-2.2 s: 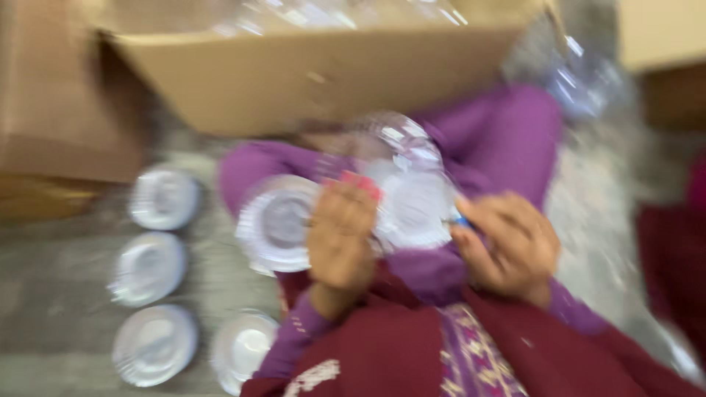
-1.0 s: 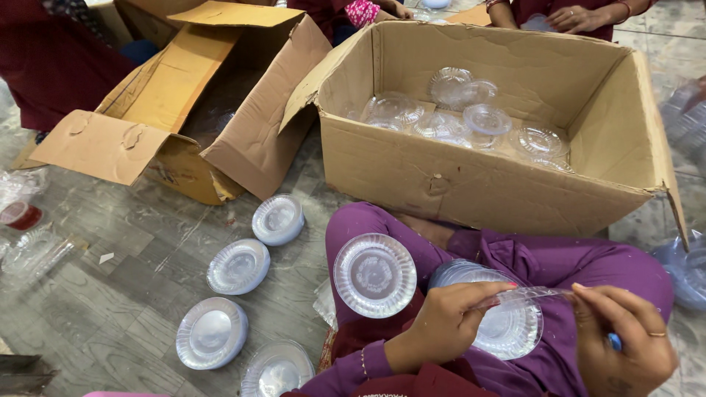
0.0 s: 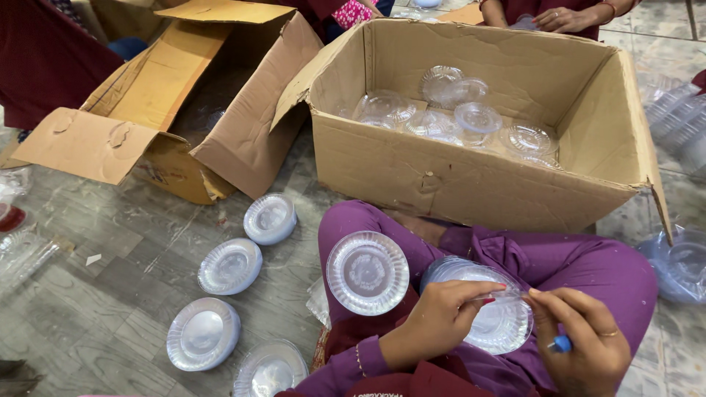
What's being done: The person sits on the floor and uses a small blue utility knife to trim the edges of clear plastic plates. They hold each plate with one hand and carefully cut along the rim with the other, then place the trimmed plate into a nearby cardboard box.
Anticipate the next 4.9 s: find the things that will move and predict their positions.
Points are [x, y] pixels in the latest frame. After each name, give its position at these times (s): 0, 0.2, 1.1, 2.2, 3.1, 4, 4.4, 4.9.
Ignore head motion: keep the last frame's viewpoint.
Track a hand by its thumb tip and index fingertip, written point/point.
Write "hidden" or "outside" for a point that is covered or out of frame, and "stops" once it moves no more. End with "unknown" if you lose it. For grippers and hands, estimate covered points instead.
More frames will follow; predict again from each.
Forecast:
small blue utility knife: [560, 344] [539, 342] [572, 294] [533, 314] [510, 322] [552, 287] [549, 289] [519, 303]
clear fluted plastic plate: [491, 296] [484, 295] [474, 276] [475, 256] [481, 259] [488, 284] stops
clear fluted plastic plate: [367, 272] [367, 272] [367, 272] [367, 272] [367, 272] [367, 272] [362, 254] [456, 277]
left hand: [484, 300]/[502, 286] [478, 300]/[498, 284] [446, 279]/[463, 262] [475, 281]/[490, 264] [473, 283]/[487, 264] [348, 251]/[322, 232] [334, 238]/[324, 234] [436, 254]/[441, 237]
right hand: [527, 298]/[540, 291] [519, 301]/[523, 289] [531, 292]/[560, 268] [532, 320]/[516, 314] [509, 328]/[496, 320] [522, 291]/[546, 279] [528, 284]/[538, 277] [519, 311]/[511, 289]

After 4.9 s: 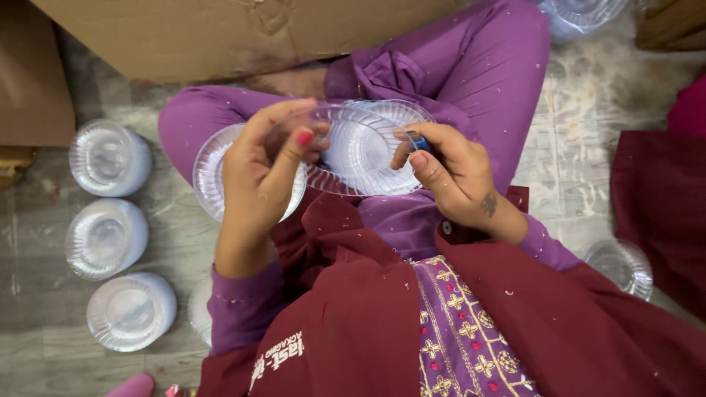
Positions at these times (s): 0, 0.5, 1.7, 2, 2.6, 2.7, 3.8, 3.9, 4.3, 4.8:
small blue utility knife: [419, 144] [431, 159] [446, 231] [435, 171] [433, 167] [431, 170] [526, 164] [533, 190] [528, 165] [583, 98]
clear fluted plastic plate: [344, 150] [371, 210] [362, 214] [367, 215] [369, 200] [367, 200] [346, 129] [347, 131] [361, 138] [388, 156]
left hand: [308, 135]/[306, 109] [370, 160]/[344, 175] [371, 166]/[348, 179] [371, 164]/[342, 179] [357, 147]/[341, 170] [357, 149]/[342, 171] [305, 132]/[303, 136] [307, 130]/[303, 134] [327, 133]/[315, 129] [362, 150]/[372, 128]
right hand: [421, 154]/[407, 131] [441, 160]/[424, 161] [450, 284]/[445, 206] [462, 268]/[439, 172] [448, 183]/[423, 164] [443, 178]/[425, 169] [433, 168]/[494, 130] [439, 192]/[507, 155] [444, 154]/[489, 116] [523, 76]/[526, 81]

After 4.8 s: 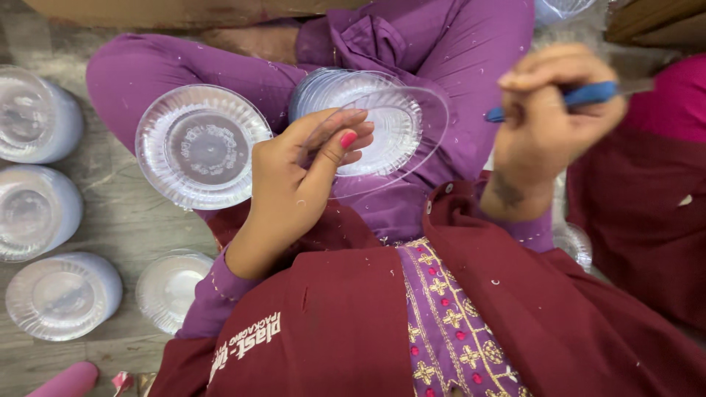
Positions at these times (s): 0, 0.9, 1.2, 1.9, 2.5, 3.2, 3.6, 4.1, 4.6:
small blue utility knife: [574, 98] [385, 112] [368, 150] [398, 121] [425, 94] [445, 112] [437, 136] [392, 118] [386, 121]
clear fluted plastic plate: [373, 143] [329, 101] [332, 102] [358, 124] [365, 120] [377, 139] [376, 142] [356, 110] [342, 101]
left hand: [344, 135]/[356, 112] [316, 126]/[331, 77] [323, 119]/[329, 76] [332, 151]/[346, 108] [327, 115]/[324, 73] [359, 138]/[365, 90] [358, 136]/[371, 94] [332, 129]/[344, 84] [327, 127]/[339, 87]
right hand: [517, 69]/[520, 74] [391, 99]/[386, 93] [369, 161]/[373, 147] [407, 75]/[401, 77] [419, 101]/[426, 82] [404, 87]/[420, 87] [399, 96]/[413, 88] [383, 124]/[399, 79] [386, 128]/[396, 101]

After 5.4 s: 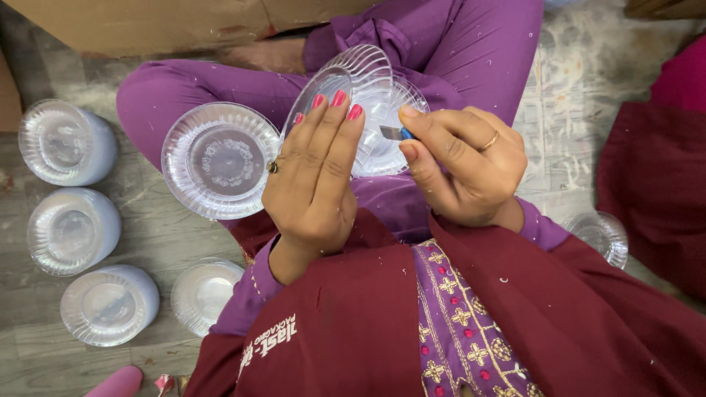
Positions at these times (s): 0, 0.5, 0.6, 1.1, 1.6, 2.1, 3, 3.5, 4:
small blue utility knife: [404, 135] [407, 147] [393, 160] [404, 122] [399, 141] [403, 136] [456, 91] [396, 128] [403, 117]
clear fluted plastic plate: [338, 109] [329, 110] [328, 109] [327, 109] [325, 106] [327, 106] [371, 111] [363, 99] [353, 101]
left hand: [336, 148]/[350, 108] [327, 139]/[340, 100] [328, 140]/[339, 99] [330, 145]/[343, 100] [336, 131]/[345, 96] [336, 146]/[348, 107] [341, 131]/[344, 94] [338, 137]/[349, 91] [345, 131]/[350, 96]
right hand: [399, 138]/[410, 108] [411, 143]/[419, 114] [394, 163]/[400, 137] [406, 118]/[411, 92] [397, 144]/[405, 116] [408, 132]/[415, 106] [436, 108]/[441, 62] [383, 136]/[391, 107] [395, 127]/[400, 103]

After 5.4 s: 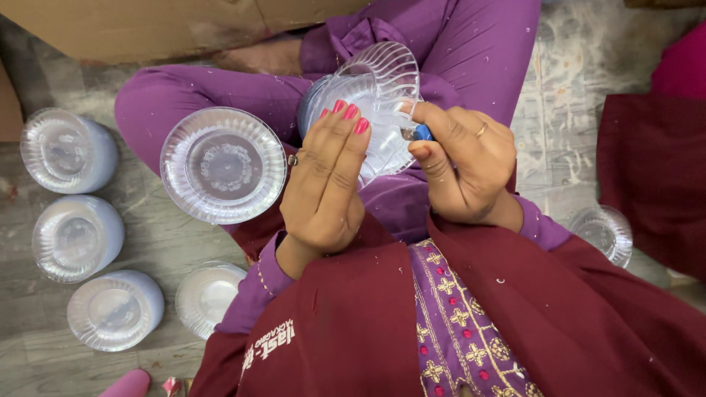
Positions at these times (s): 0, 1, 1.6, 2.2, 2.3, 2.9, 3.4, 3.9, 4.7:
small blue utility knife: [419, 133] [461, 114] [381, 148] [385, 141] [396, 118] [388, 145] [392, 138] [402, 137] [412, 130]
clear fluted plastic plate: [367, 110] [391, 152] [359, 105] [357, 116] stops
left hand: [348, 156]/[358, 123] [366, 147]/[376, 116] [348, 128]/[338, 86] [347, 135]/[345, 89] [346, 134]/[345, 93] [343, 137]/[339, 92] [345, 137]/[341, 89] [344, 138]/[341, 93] [343, 139]/[342, 96]
right hand: [406, 140]/[413, 102] [421, 110]/[427, 80] [383, 162]/[350, 150] [392, 153]/[358, 144] [415, 119]/[383, 92] [391, 158]/[364, 144] [394, 147]/[371, 141] [405, 154]/[379, 141] [414, 133]/[393, 119]

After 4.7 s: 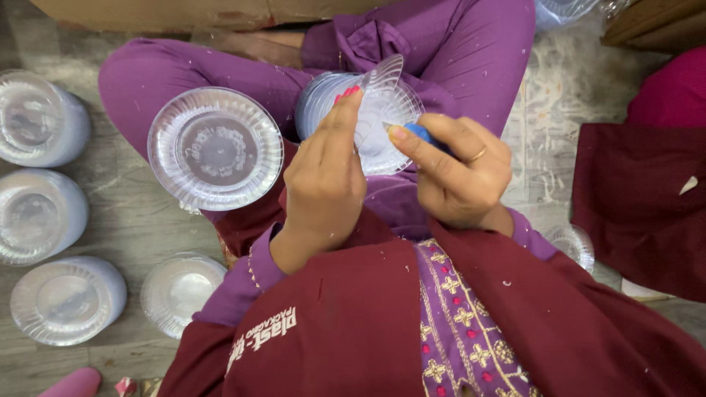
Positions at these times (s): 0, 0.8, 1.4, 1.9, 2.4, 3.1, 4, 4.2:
small blue utility knife: [417, 132] [440, 85] [473, 96] [479, 123] [466, 135] [446, 92] [464, 83] [465, 78]
clear fluted plastic plate: [364, 110] [383, 116] [387, 135] [384, 151] [379, 154] [376, 116] stops
clear fluted plastic plate: [215, 149] [215, 149] [215, 149] [215, 149] [215, 149] [215, 149] [202, 139] [150, 104]
left hand: [344, 135]/[350, 90] [347, 141]/[359, 98] [346, 125]/[356, 95] [358, 113]/[340, 71] [347, 104]/[345, 90] [207, 103]/[168, 76] [125, 128]/[116, 126] [55, 114]/[65, 99]
right hand: [417, 136]/[401, 119] [437, 111]/[430, 94] [465, 96]/[485, 65] [437, 115]/[442, 93] [421, 125]/[425, 100] [420, 87]/[431, 72] [440, 82]/[447, 69] [437, 78]/[445, 62]

